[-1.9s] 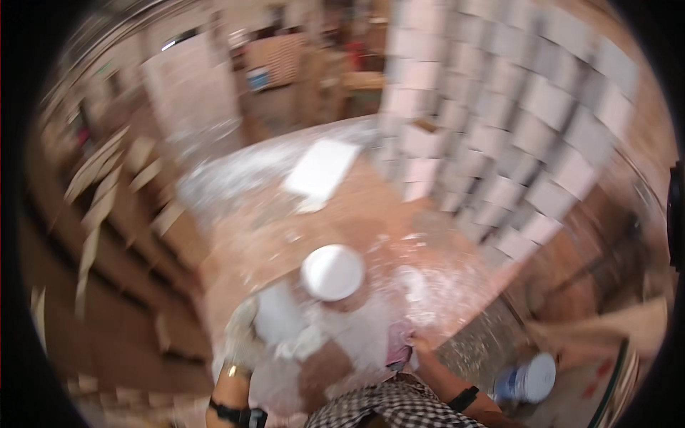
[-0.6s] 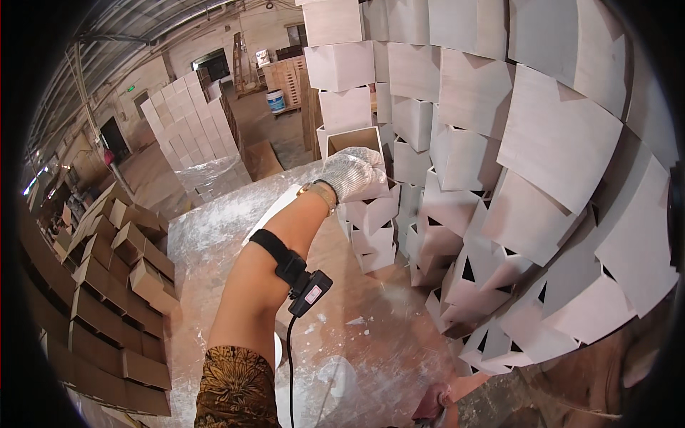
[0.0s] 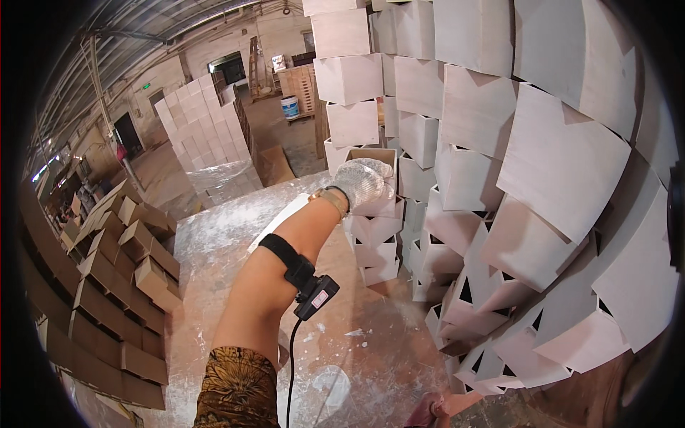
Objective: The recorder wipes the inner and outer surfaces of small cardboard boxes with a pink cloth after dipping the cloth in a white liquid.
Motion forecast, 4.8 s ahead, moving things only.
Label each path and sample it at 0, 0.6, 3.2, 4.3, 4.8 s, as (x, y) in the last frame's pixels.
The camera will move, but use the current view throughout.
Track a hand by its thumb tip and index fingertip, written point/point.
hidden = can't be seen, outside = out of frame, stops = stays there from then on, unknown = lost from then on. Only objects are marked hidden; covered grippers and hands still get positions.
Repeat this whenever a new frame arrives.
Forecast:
pink cloth: (425, 411) (413, 405) hidden hidden (300, 396)
small brown open box: (48, 255) (48, 255) (48, 255) (55, 247) (52, 239)
left hand: (388, 193)/(384, 179) (350, 361)/(362, 347) (52, 262)/(42, 268) (63, 259)/(62, 263) (61, 253)/(63, 249)
right hand: (445, 409)/(424, 409) (420, 394)/(411, 391) (307, 386)/(300, 389) (298, 385)/(289, 388) (303, 393)/(297, 398)

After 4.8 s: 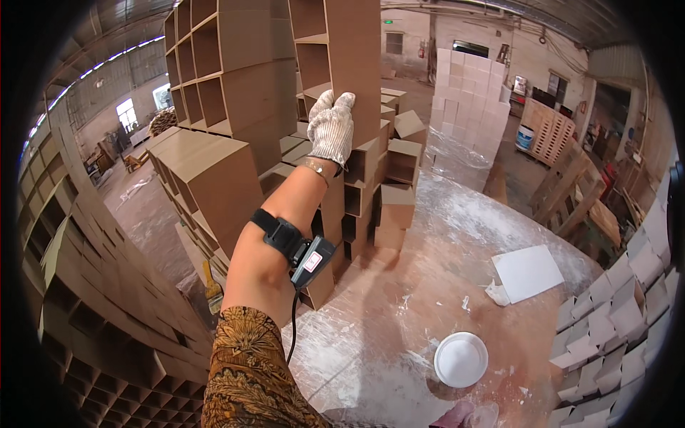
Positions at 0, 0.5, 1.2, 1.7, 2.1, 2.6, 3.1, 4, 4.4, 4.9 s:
pink cloth: (458, 415) outside outside outside outside outside (465, 376) hidden hidden (468, 381)
small brown box with recessed base: (356, 13) (428, 57) (398, 194) (428, 262) (435, 259) (431, 263) (377, 376) (408, 395) (415, 394) (390, 405)
small brown open box: (336, 19) (423, 115) (375, 242) (397, 276) stops
small brown open box: (340, 68) (419, 174) (360, 280) stops
small brown open box: (353, 122) (417, 225) (358, 305) stops
left hand: (349, 96)/(352, 95) (415, 220)/(417, 218) (356, 311)/(356, 306) (403, 256)/(401, 227) (436, 278)/(437, 259) (438, 278)/(435, 273) (359, 379)/(362, 375) (400, 426)/(400, 412) (411, 419)/(409, 405) (365, 393)/(377, 391)
right hand: (464, 415)/(452, 415) outside/(461, 424) (470, 427)/(458, 422) (460, 424)/(454, 416) outside outside/(459, 424) (461, 387)/(466, 377) (473, 361)/(479, 352) (480, 361)/(488, 351) (471, 372)/(472, 366)

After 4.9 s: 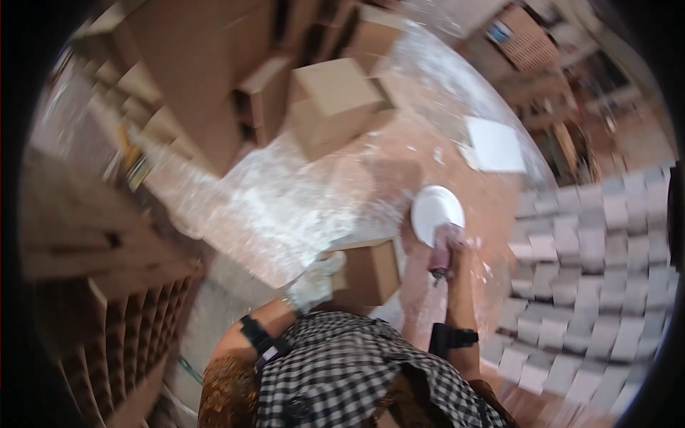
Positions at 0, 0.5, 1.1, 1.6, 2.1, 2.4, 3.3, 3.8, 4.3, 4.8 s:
pink cloth: (443, 248) (438, 267) (381, 266) (388, 276) (382, 262) (378, 290) (409, 218) (373, 256) (310, 394) (284, 332)
small brown box with recessed base: (364, 273) (349, 278) (345, 278) (352, 280) (350, 278) (351, 276) (334, 271) (277, 400) (244, 413) (227, 343)
left hand: (335, 259)/(347, 255) (320, 254)/(327, 252) (322, 252)/(333, 252) (335, 253)/(346, 256) (338, 257)/(349, 256) (333, 255)/(345, 253) (323, 292)/(331, 249) (295, 417)/(310, 398) (238, 419)/(249, 397) (235, 381)/(238, 358)
right hand: (448, 239)/(447, 232) (450, 257)/(445, 243) (387, 277)/(394, 251) (392, 276)/(397, 262) (385, 265)/(390, 255) (382, 297)/(384, 281) (397, 223)/(409, 209) (372, 275)/(379, 256) (302, 395)/(308, 394) (270, 341)/(283, 322)

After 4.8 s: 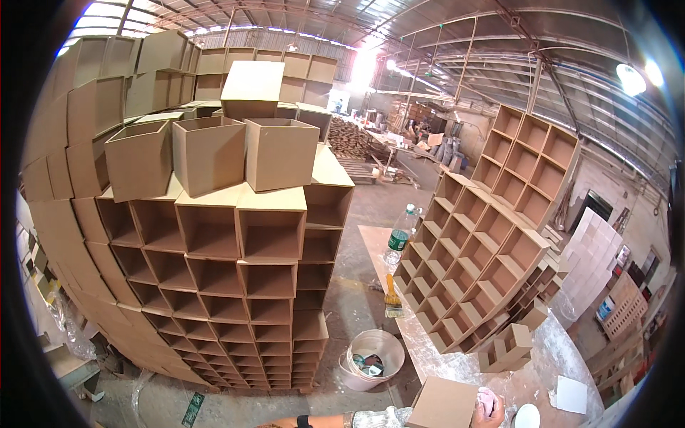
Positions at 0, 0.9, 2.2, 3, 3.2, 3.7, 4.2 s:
pink cloth: (486, 401) (455, 420) outside outside outside (447, 426) (459, 421)
small brown box with recessed base: (443, 404) (422, 412) (431, 421) outside (402, 417) stops
left hand: outside/(420, 424) (421, 388)/(435, 398) outside/(423, 427) (379, 402)/(388, 408) (402, 401)/(406, 404) (394, 422)/(402, 414) outside/(385, 414)
right hand: (474, 406)/(487, 398) (446, 427)/(461, 417) outside/(468, 427) outside outside/(436, 427) outside/(455, 422) (451, 425)/(467, 416)

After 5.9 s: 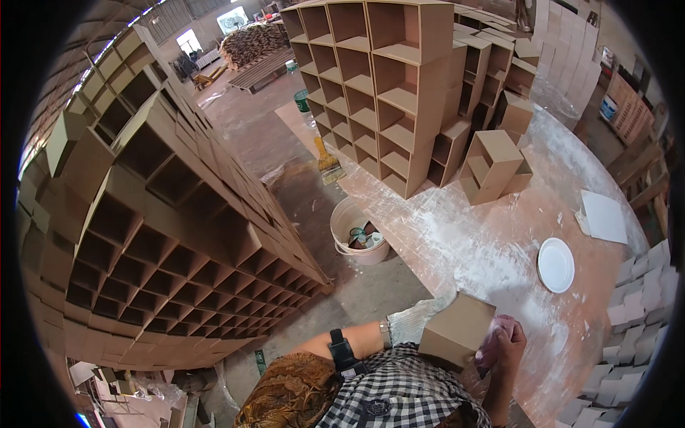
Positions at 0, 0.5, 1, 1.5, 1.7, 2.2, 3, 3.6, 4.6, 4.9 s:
pink cloth: (495, 340) (496, 295) (504, 282) (493, 305) (490, 301) (486, 317) (508, 281) (503, 297) (516, 302) (491, 296)
small brown box with recessed base: (457, 332) (469, 280) (465, 289) (455, 310) (452, 304) (456, 306) (464, 278) (470, 278) stops
left hand: (453, 320)/(461, 305) (451, 302)/(457, 293) (443, 313)/(449, 305) (451, 265)/(461, 286) (460, 273)/(463, 286) (453, 277)/(458, 285) (451, 245)/(461, 252) (459, 248)/(467, 253) stops
right hand: (499, 331)/(500, 322) (491, 300)/(502, 286) (499, 285)/(510, 278) (492, 308)/(501, 299) (486, 306)/(496, 296) (483, 321)/(490, 318) (506, 286)/(511, 279) (500, 302)/(507, 295) (503, 304)/(508, 297) (486, 297)/(492, 290)

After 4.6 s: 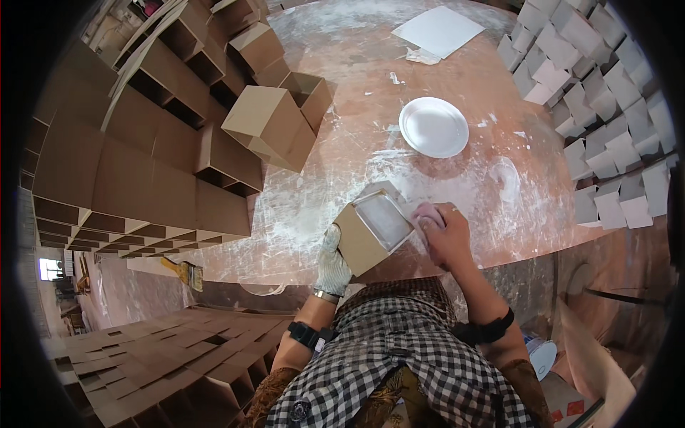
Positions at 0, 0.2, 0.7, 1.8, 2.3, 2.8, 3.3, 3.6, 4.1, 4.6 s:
pink cloth: (426, 217) (393, 252) (360, 207) (372, 201) (379, 192) (391, 194) (400, 204) (385, 193) (420, 222) (431, 219)
left hand: (331, 228)/(345, 217) (332, 228)/(345, 219) (336, 225)/(348, 216) (337, 230)/(342, 225) (331, 231)/(341, 224) (331, 230)/(340, 224) (326, 232)/(338, 226) (326, 233)/(339, 225) (322, 235)/(336, 227) (331, 244)/(341, 234)
right hand: (416, 233)/(413, 221) (390, 257)/(388, 246) (374, 213)/(358, 203) (380, 202)/(375, 188) (384, 199)/(378, 183) (394, 199)/(388, 186) (408, 206)/(399, 192) (397, 197)/(388, 182) (423, 228)/(413, 219) (434, 221)/(427, 208)

